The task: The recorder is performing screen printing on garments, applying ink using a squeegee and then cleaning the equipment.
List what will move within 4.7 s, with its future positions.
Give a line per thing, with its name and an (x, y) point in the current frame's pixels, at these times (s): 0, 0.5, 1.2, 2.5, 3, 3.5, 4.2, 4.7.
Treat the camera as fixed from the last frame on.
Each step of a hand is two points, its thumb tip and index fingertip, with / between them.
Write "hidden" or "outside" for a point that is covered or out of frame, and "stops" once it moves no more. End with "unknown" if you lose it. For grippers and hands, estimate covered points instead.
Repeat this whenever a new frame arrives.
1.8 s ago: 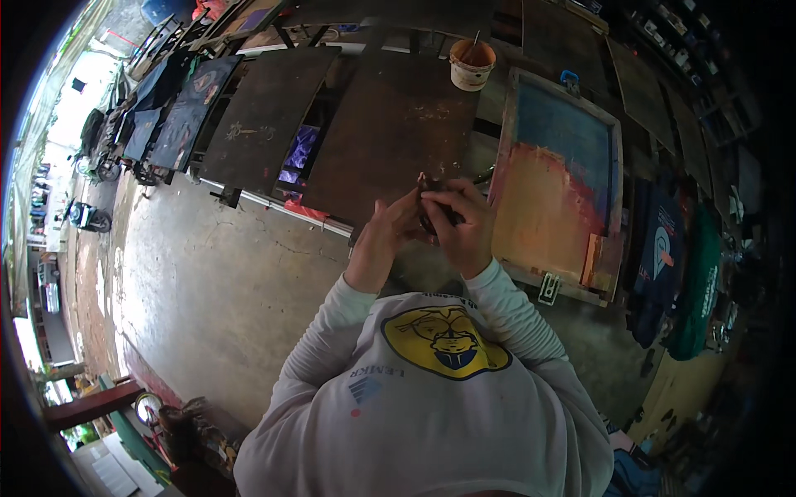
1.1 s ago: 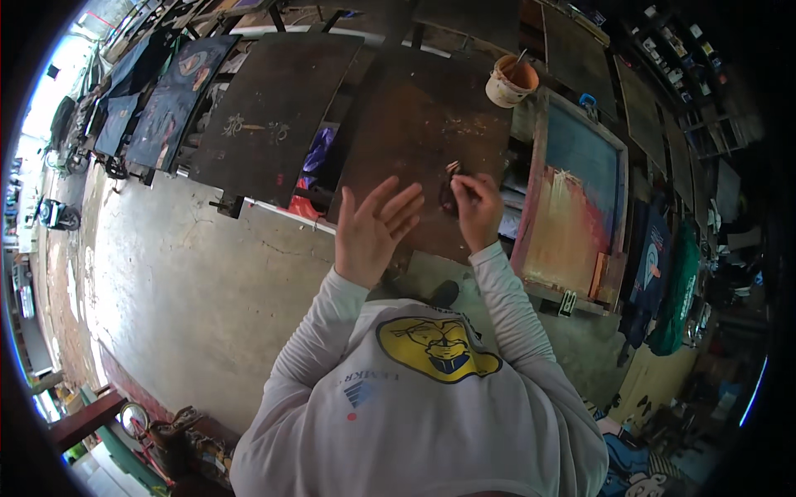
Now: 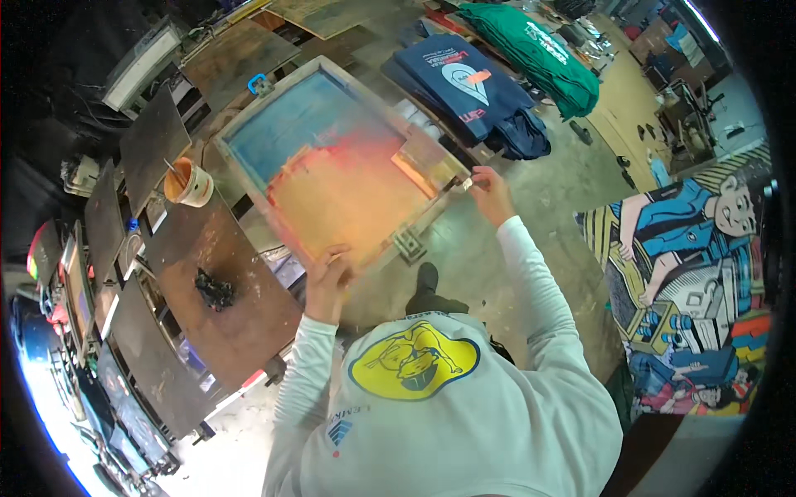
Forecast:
wooden squeegee: (419, 170) (419, 170) (413, 156) (395, 176) (352, 221) (357, 232) (360, 241) (356, 236)
left hand: (344, 255)/(346, 248) (405, 134)/(393, 133) (403, 130)/(395, 121) (377, 166)/(385, 159) (336, 248)/(331, 228) (344, 250)/(341, 240) (324, 269)/(325, 260) (341, 258)/(334, 250)
right hand: (465, 190)/(468, 175) (453, 185)/(460, 174) (430, 180)/(438, 172) (406, 196)/(410, 191) (375, 214)/(362, 205) (375, 226)/(360, 214) (390, 230)/(372, 215) (381, 222)/(373, 211)

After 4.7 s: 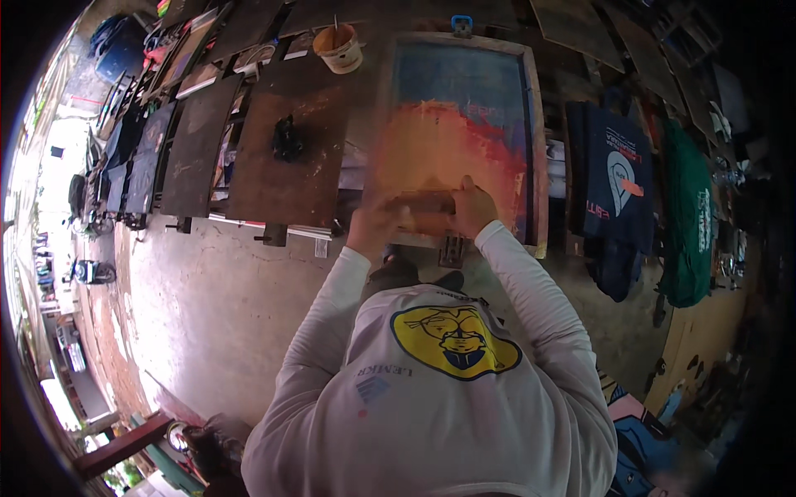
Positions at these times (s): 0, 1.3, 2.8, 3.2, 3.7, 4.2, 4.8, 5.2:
wooden squeegee: (425, 204) (439, 163) (443, 135) (442, 132) (428, 205) (433, 183) (440, 117) (429, 187)
left hand: (397, 208)/(398, 197) (418, 172)/(427, 148) (419, 136)/(417, 124) (417, 137)/(414, 129) (398, 207)/(395, 199) (404, 192)/(400, 190) (410, 122)/(408, 120) (401, 192)/(397, 184)
right hand: (454, 213)/(457, 200) (448, 176)/(455, 153) (459, 142)/(472, 137) (454, 137)/(467, 133) (455, 211)/(458, 200) (459, 199)/(470, 195) (451, 125)/(465, 124) (450, 196)/(461, 188)

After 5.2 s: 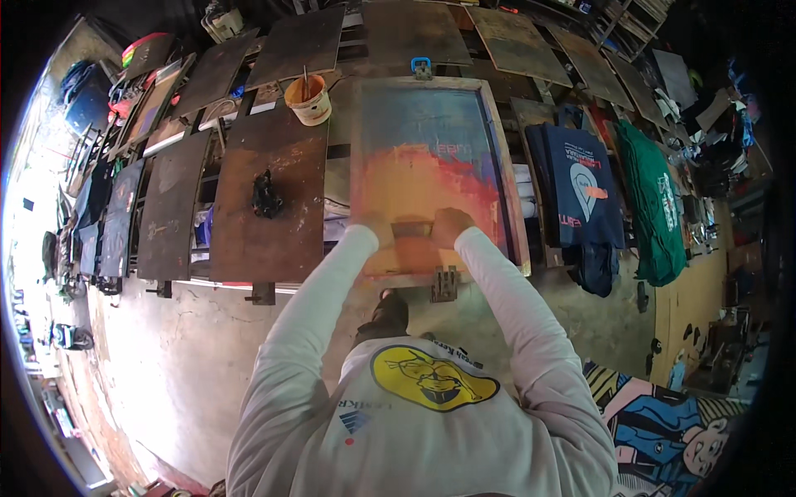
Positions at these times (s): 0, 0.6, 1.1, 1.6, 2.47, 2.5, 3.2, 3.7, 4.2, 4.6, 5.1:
wooden squeegee: (412, 229) (415, 200) (402, 151) (408, 240) (426, 150) (425, 152) (416, 245) (466, 226) (388, 227) (409, 225) (432, 224)
left hand: (386, 236)/(380, 230) (397, 213)/(384, 209) (378, 158)/(373, 159) (384, 247)/(376, 240) (401, 152)/(395, 151) (400, 154)/(394, 153) (388, 249)/(382, 242) (439, 208)/(438, 203) (378, 199)/(381, 198) (409, 198)/(410, 197) (429, 199)/(440, 195)
right hand: (433, 234)/(441, 225) (440, 210)/(449, 207) (414, 159)/(429, 152) (433, 245)/(438, 236) (434, 162)/(449, 157) (435, 162)/(449, 158) (443, 254)/(448, 248) (476, 250)/(481, 248) (383, 257)/(392, 265) (411, 244)/(429, 250) (431, 249)/(439, 253)

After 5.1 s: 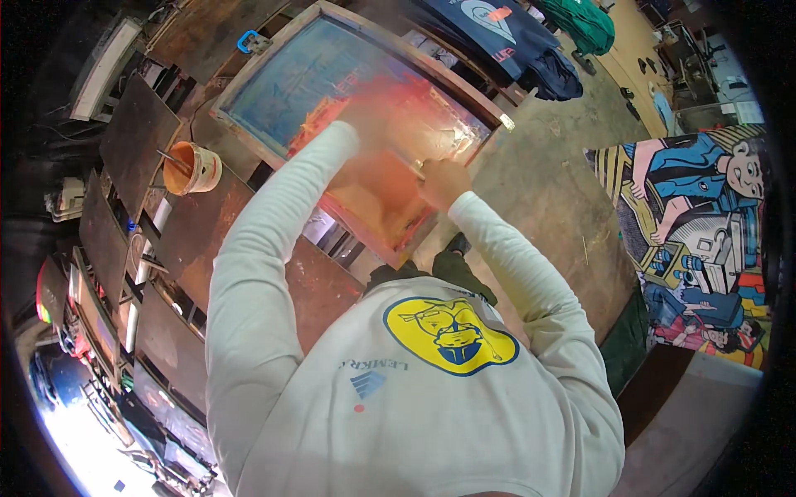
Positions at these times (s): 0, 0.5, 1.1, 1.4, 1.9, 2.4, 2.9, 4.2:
wooden squeegee: (400, 159) (353, 204) (382, 168) (381, 180) (407, 203) (404, 190) (397, 185) (396, 182)
left hand: (380, 143)/(385, 130) (325, 189)/(334, 178) (359, 171)/(351, 166) (362, 207)/(351, 207) (391, 229)/(378, 230) (398, 213)/(380, 213) (384, 213)/(373, 211) (402, 207)/(384, 214)
right hand: (419, 178)/(428, 174) (370, 235)/(383, 229) (413, 170)/(413, 161) (408, 166)/(398, 160) (427, 186)/(421, 176) (422, 176)/(415, 165) (414, 170)/(407, 162) (408, 161)/(399, 154)

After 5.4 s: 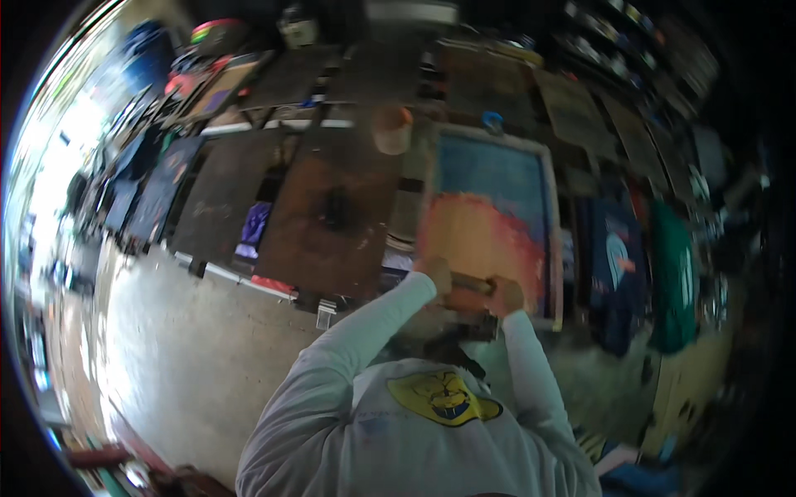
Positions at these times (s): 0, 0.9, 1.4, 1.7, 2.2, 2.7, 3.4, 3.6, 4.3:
wooden squeegee: (470, 285) (463, 262) (477, 205) (477, 206) (464, 283) (474, 205) (469, 268) (471, 263) (467, 237)
left hand: (436, 292)/(434, 286) (439, 262)/(432, 253) (458, 211)/(449, 204) (459, 210)/(448, 203) (438, 281)/(433, 276) (451, 207)/(446, 203) (446, 264)/(441, 256) (448, 265)/(444, 253) (448, 236)/(442, 231)
right hand: (482, 295)/(488, 283) (482, 271)/(485, 263) (492, 219)/(495, 218) (487, 213)/(491, 211) (486, 288)/(488, 286) (488, 215)/(488, 210) (487, 278)/(489, 272) (490, 273)/(490, 269) (486, 243)/(484, 235)

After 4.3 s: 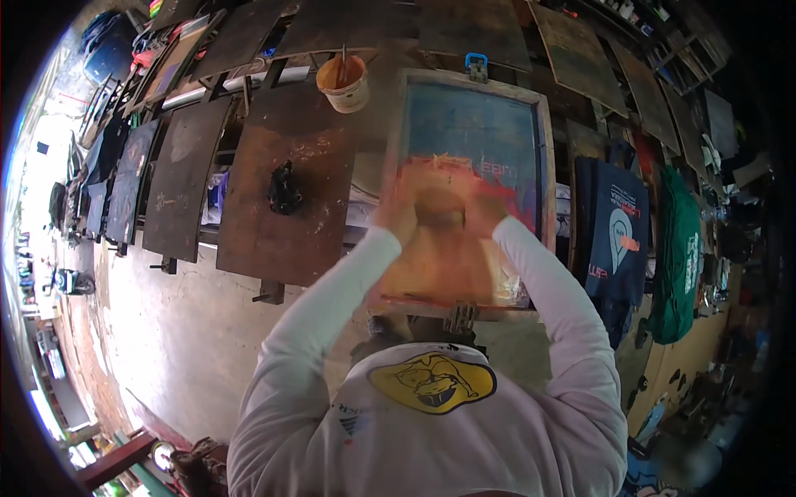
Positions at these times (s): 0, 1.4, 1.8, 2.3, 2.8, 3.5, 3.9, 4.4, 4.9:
wooden squeegee: (439, 207) (427, 194) (444, 210) (457, 172) (437, 257) (437, 214) (420, 266) (423, 269) (420, 291)
left hand: (414, 210)/(407, 203) (433, 231)/(422, 232) (427, 239)/(424, 238) (430, 180)/(425, 173) (408, 258)/(403, 242) (418, 221)/(408, 198) (393, 273)/(390, 240) (301, 326)/(306, 286) (270, 309)/(282, 285)
right hand: (463, 214)/(461, 202) (448, 169)/(441, 168) (468, 205)/(458, 201) (485, 188)/(487, 182) (464, 267)/(470, 259) (466, 227)/(470, 223) (450, 282)/(459, 277) (456, 278)/(464, 269) (447, 308)/(465, 279)

